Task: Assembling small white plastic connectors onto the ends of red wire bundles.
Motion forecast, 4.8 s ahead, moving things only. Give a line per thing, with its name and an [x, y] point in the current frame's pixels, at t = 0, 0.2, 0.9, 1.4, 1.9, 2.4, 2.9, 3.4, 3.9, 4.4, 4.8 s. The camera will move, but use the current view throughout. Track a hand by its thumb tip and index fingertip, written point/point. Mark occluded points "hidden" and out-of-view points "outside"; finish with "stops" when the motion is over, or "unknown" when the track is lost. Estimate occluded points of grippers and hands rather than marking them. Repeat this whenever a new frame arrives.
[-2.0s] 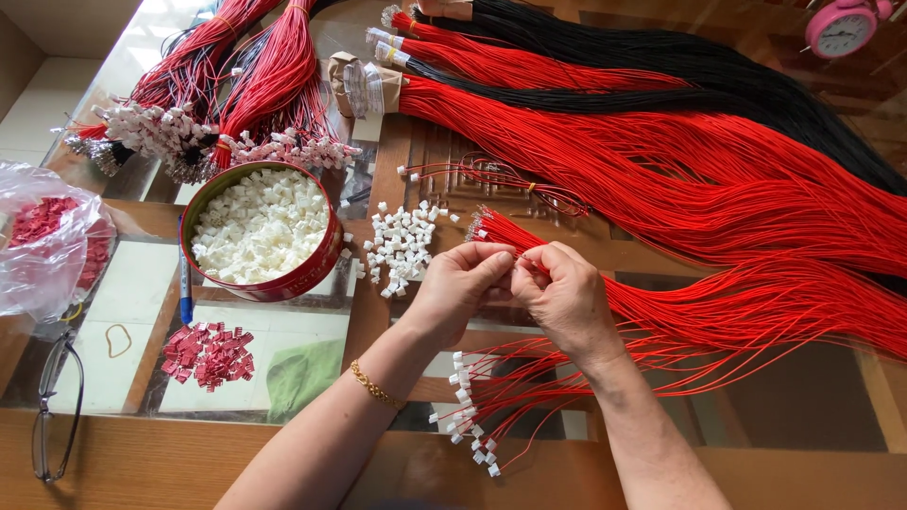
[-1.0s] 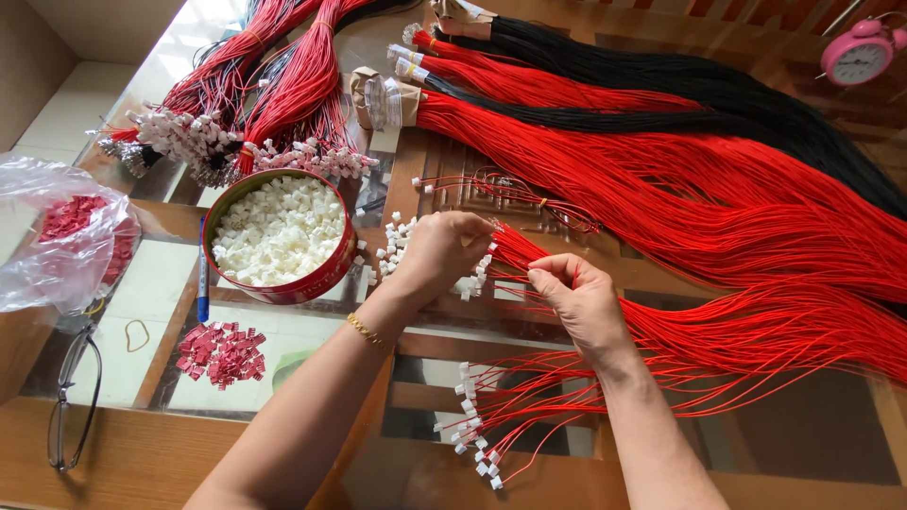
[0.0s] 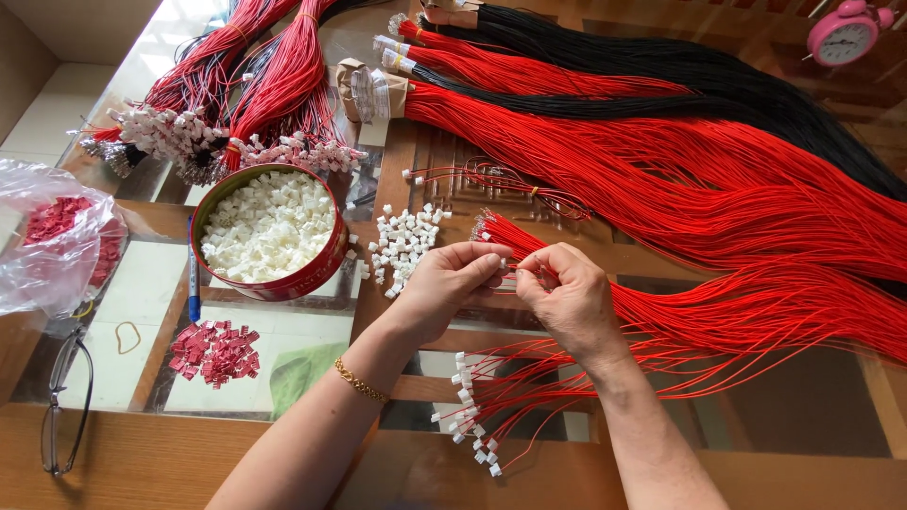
left hand: [496, 258]/[504, 249] [503, 261]/[509, 253] [448, 259]/[450, 243] [468, 224]/[472, 222] [488, 264]/[501, 249] [488, 262]/[499, 253] [499, 265]/[506, 259] [445, 227]/[441, 220] [451, 217]/[447, 212] [500, 283]/[497, 262] [491, 271]/[498, 259]
right hand: [518, 279]/[519, 273] [514, 280]/[514, 272] [540, 255]/[527, 256] [516, 271]/[517, 268] [512, 272]/[516, 271] [513, 278]/[514, 275] [506, 284]/[509, 281] [543, 257]/[524, 258] [519, 267]/[510, 268] [517, 279]/[519, 279] [516, 283]/[517, 284]

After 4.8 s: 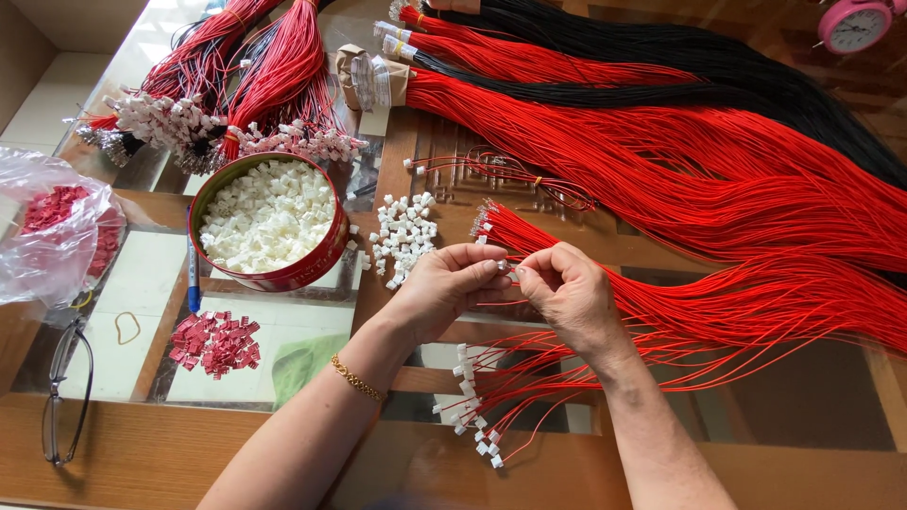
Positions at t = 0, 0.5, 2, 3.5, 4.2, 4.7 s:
left hand: [494, 263]/[500, 251] [501, 270]/[506, 257] [468, 241]/[478, 242] [452, 288]/[446, 284] [458, 290]/[453, 284] [456, 268]/[455, 262]
right hand: [518, 275]/[520, 276] [512, 278]/[514, 280] [516, 289]/[529, 286] [507, 266]/[508, 257] [495, 276]/[498, 276] [508, 273]/[512, 269]

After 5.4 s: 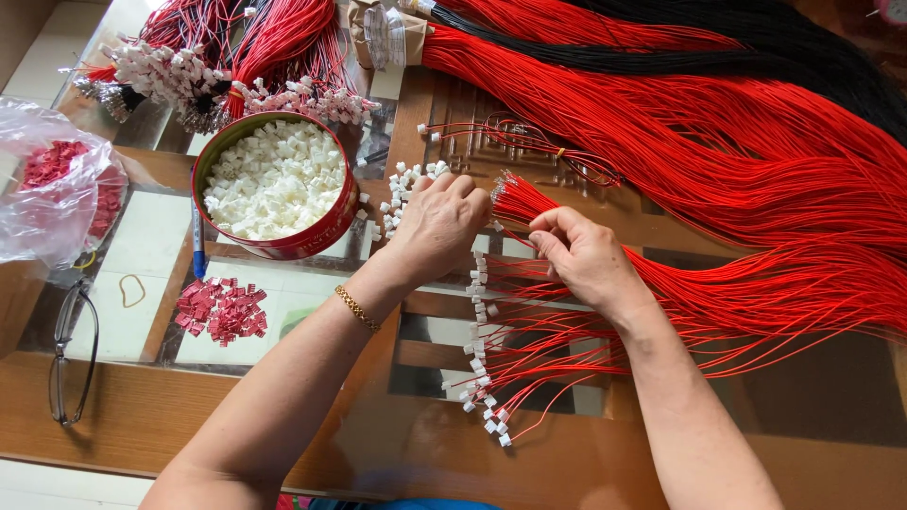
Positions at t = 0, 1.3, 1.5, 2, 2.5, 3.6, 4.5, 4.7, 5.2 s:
bundle of red wires with metal tips: [655, 280] [655, 280] [655, 280] [655, 280] [655, 280] [655, 280] [658, 267] [665, 264] [659, 269]
small bunch of red wires: hidden hidden hidden hidden hidden hidden hidden [553, 206] [569, 184]
left hand: [488, 212]/[475, 214] [470, 267]/[469, 270] [431, 218]/[431, 209] [462, 209]/[450, 211] [503, 202]/[518, 209] [517, 210]/[523, 215] [509, 223]/[519, 204] [518, 214]/[516, 212] [523, 213]/[530, 203]
right hand: [536, 238]/[529, 236] [543, 225]/[543, 222] [550, 216]/[546, 223] [540, 219]/[538, 226] [540, 228]/[541, 230] [529, 227]/[527, 231] [557, 220]/[564, 203] [555, 224]/[562, 217] [574, 198]/[571, 191]

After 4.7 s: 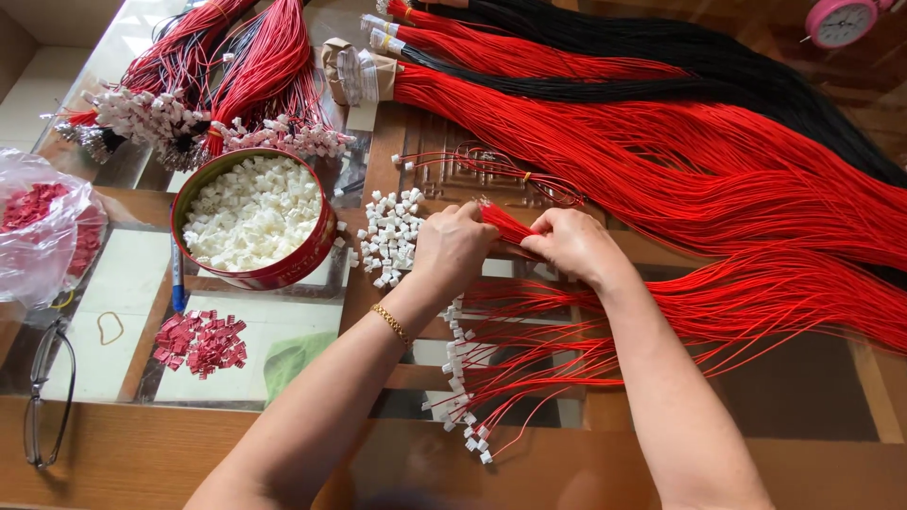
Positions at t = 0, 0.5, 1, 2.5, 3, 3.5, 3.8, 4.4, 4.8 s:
small bunch of red wires: [522, 234] [535, 212] [551, 194] [521, 230] [542, 229] [532, 238] [531, 238] [536, 240] [544, 238]
left hand: [488, 243]/[486, 241] [493, 243]/[498, 233] [511, 233]/[498, 236] [428, 159]/[445, 152] [529, 204]/[556, 213] [429, 245]/[424, 243] [453, 243]/[448, 238] [502, 246]/[503, 244] [489, 231]/[503, 230]
right hand: [524, 252]/[531, 244] [541, 226]/[537, 218] [556, 208]/[553, 205] [516, 231]/[505, 253] [505, 249]/[506, 275] [508, 249]/[511, 243] [508, 247]/[510, 247] [506, 251]/[509, 249] [516, 248]/[519, 247]

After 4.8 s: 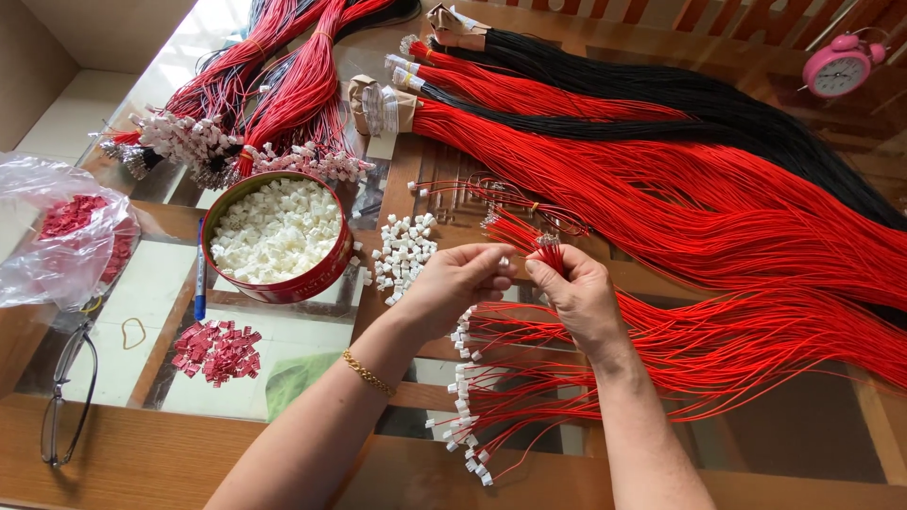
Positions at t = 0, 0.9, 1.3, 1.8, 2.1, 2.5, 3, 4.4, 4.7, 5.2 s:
small bunch of red wires: [551, 256] [545, 260] [543, 263] [572, 248] [550, 260] [543, 256] [541, 264] [549, 265] [544, 270] [539, 273]
small white plastic connector: [505, 262] [505, 261] [489, 285] [468, 315] hidden hidden hidden hidden hidden hidden
left hand: [499, 248]/[513, 248] [497, 259]/[505, 249] [510, 268]/[513, 257] [476, 326]/[484, 311] [437, 253]/[432, 239] [432, 247]/[436, 242] [508, 264]/[509, 255] stops
right hand: [524, 265]/[527, 264] [523, 278]/[525, 279] [522, 278]/[523, 281] [553, 247]/[539, 251] [523, 261]/[526, 263] [523, 264]/[523, 264] [516, 269]/[517, 268] [520, 278]/[524, 277] stops

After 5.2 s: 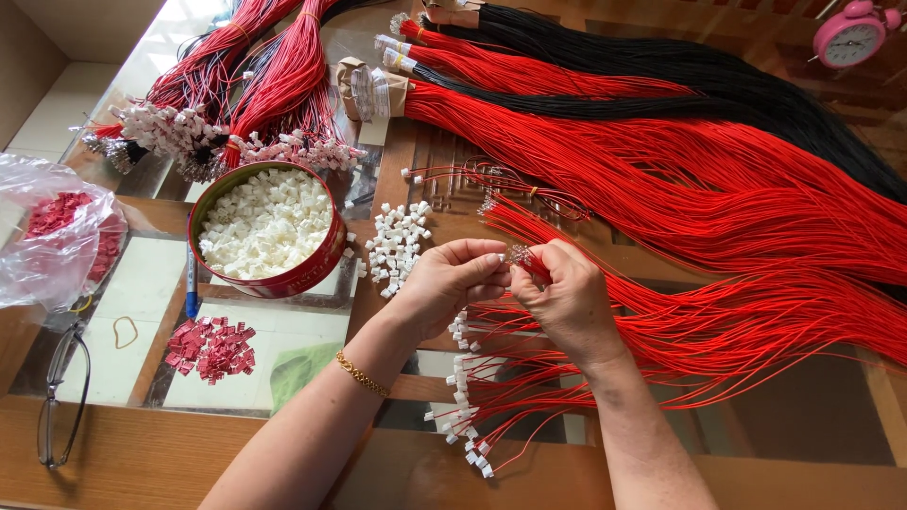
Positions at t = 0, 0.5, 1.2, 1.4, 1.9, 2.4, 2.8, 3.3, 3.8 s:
small bunch of red wires: [533, 265] [531, 266] [550, 252] [549, 254] [547, 259] [546, 260] [534, 269] [571, 244] [545, 269]
left hand: [494, 257]/[501, 245] [501, 263]/[504, 253] [428, 246]/[423, 236] [454, 246]/[451, 243] [505, 266]/[507, 259] [495, 252]/[507, 247] [503, 254]/[512, 249] [405, 247]/[413, 237] [413, 294]/[405, 278]
right hand: [516, 271]/[522, 274] [506, 275]/[510, 273] [522, 259]/[525, 256] [517, 264]/[523, 259] [513, 271]/[515, 264] [523, 268]/[522, 269] [515, 277]/[514, 274] [557, 245]/[541, 244] [508, 275]/[515, 268]

